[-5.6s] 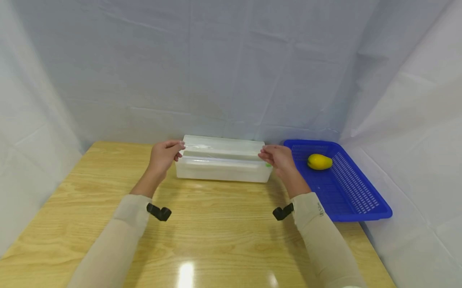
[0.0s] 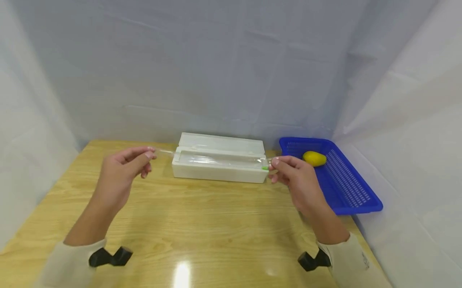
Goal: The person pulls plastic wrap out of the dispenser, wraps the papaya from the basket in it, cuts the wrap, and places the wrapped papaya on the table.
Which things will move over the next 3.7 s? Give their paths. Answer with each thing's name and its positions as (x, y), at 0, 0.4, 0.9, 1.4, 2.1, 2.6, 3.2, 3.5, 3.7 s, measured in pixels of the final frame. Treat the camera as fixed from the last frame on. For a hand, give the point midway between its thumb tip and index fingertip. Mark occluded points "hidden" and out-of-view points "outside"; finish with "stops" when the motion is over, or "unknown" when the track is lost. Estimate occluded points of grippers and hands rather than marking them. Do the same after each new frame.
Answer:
clear plastic wrap sheet: hidden (216, 188) (216, 206) (215, 214) stops

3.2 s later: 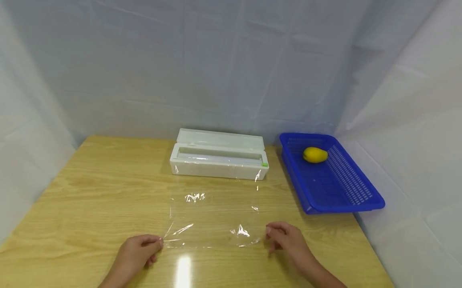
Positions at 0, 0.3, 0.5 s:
right hand: (260, 226) (276, 199) (287, 183)

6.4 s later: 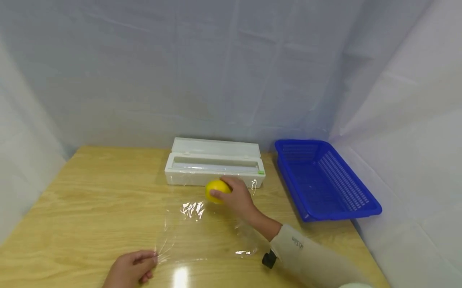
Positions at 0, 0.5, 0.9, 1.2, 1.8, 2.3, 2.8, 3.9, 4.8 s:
clear plastic wrap sheet: hidden (208, 222) (207, 222) (207, 222) (210, 221) (210, 220) (211, 214) (213, 196) (212, 195)

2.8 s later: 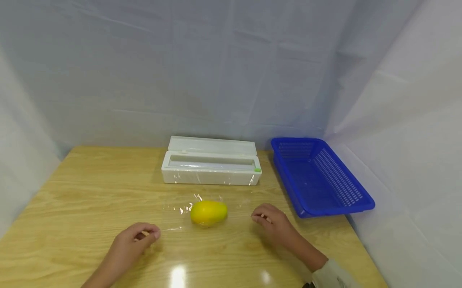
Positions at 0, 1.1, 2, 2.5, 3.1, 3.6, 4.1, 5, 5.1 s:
yellow papaya: (209, 213) (209, 200) (209, 193) stops
clear plastic wrap sheet: (209, 212) (210, 194) (209, 193) (209, 194) (209, 193) (209, 192) (209, 193) (209, 185) (209, 185)
left hand: (158, 229) (167, 183) (169, 180) (168, 179) (168, 180) (167, 180) (165, 181) (197, 189) (197, 188)
right hand: (246, 216) (243, 182) (241, 183) (239, 182) (238, 185) (239, 184) (240, 179) (209, 192) (209, 190)

